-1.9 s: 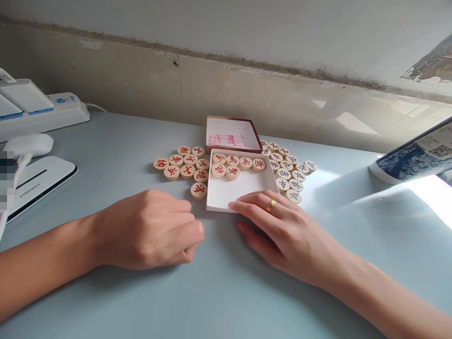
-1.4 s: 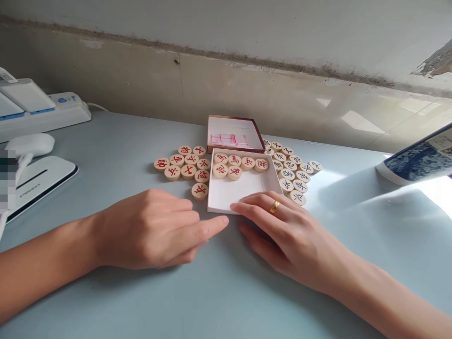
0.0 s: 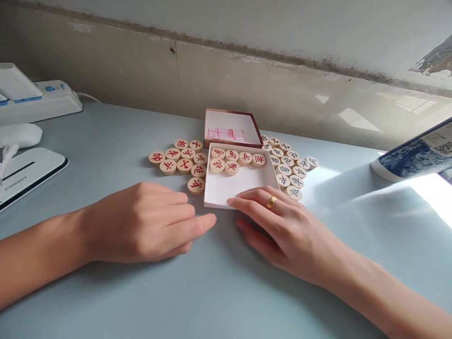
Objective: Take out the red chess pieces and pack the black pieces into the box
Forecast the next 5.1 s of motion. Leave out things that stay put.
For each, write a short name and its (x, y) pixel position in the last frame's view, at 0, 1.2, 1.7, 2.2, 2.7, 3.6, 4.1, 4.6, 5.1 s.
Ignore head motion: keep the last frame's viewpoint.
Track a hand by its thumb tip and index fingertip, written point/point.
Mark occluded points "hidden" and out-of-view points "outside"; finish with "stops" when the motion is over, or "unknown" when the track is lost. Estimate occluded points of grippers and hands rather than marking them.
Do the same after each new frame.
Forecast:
round wooden chess piece with red character: (231, 168) (231, 168) (231, 168) (231, 168) (225, 164) (234, 231) (210, 207) (191, 189) (188, 176)
left hand: (192, 228)/(207, 223) (195, 222)/(207, 224) (195, 220)/(205, 222) (198, 220)/(204, 222) (202, 214)/(215, 206) (213, 230)/(229, 229) unknown
right hand: (241, 219)/(228, 206) (241, 220)/(228, 205) (243, 219)/(229, 206) (241, 220)/(229, 204) (235, 179)/(224, 177) (244, 242)/(242, 253) (255, 232)/(245, 231) (255, 217)/(244, 212) (252, 217)/(243, 214)

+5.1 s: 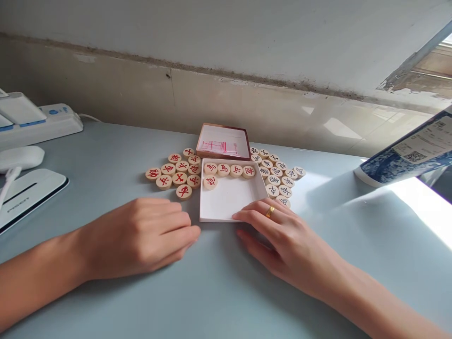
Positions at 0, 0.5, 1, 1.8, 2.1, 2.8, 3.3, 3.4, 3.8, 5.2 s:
left hand: (188, 231)/(195, 237) (192, 232)/(217, 221) stops

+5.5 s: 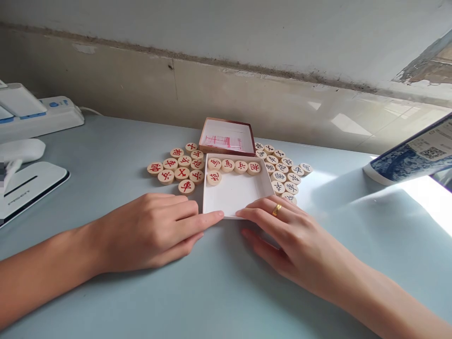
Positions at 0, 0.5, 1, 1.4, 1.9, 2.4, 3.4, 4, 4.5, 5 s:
right hand: (250, 227)/(239, 221) (248, 227)/(238, 220) (249, 227)/(237, 222) (248, 225)/(237, 221) (250, 226)/(239, 221) (249, 226)/(238, 220) (248, 224)/(237, 219) (264, 337)/(268, 312) unknown

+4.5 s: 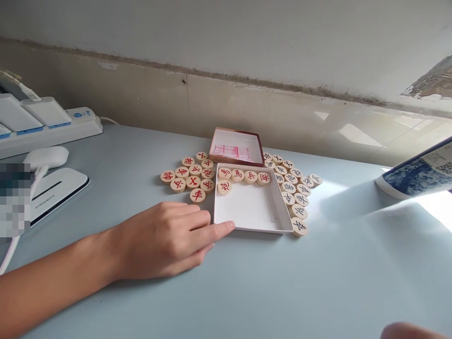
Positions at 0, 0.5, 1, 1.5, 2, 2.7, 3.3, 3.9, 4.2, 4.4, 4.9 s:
round wooden chess piece with red character: (224, 187) (224, 187) (223, 186) (236, 198) (232, 250) (202, 223) (207, 202) stops
left hand: (206, 235)/(231, 224) (207, 237)/(231, 226) (208, 236)/(232, 226) (208, 236)/(230, 231) (210, 249)/(231, 254) (198, 220)/(202, 223) (202, 214)/(205, 216) (206, 274)/(227, 243) (207, 248)/(232, 232) (208, 238)/(231, 229) (207, 236)/(227, 229)

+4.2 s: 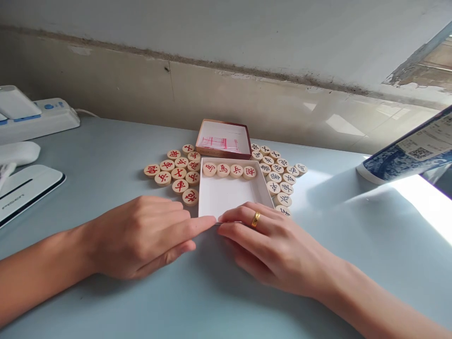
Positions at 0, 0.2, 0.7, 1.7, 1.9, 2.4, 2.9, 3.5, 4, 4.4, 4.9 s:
left hand: (189, 240)/(215, 223) (191, 231)/(215, 220) (191, 228)/(212, 221) (191, 228)/(212, 221) (191, 229)/(212, 221) (191, 229)/(210, 222) (192, 228)/(211, 221) (191, 228)/(209, 221) (191, 228)/(210, 221) (191, 230)/(210, 223) (185, 226)/(207, 225)
right hand: (231, 239)/(218, 235) (231, 239)/(218, 236) (230, 238)/(219, 239) (228, 238)/(218, 240) (229, 238)/(219, 240) (229, 239)/(218, 242) (230, 240)/(220, 242) (234, 241)/(222, 240) (236, 233)/(223, 230) (228, 233)/(225, 214) (236, 207)/(234, 182)

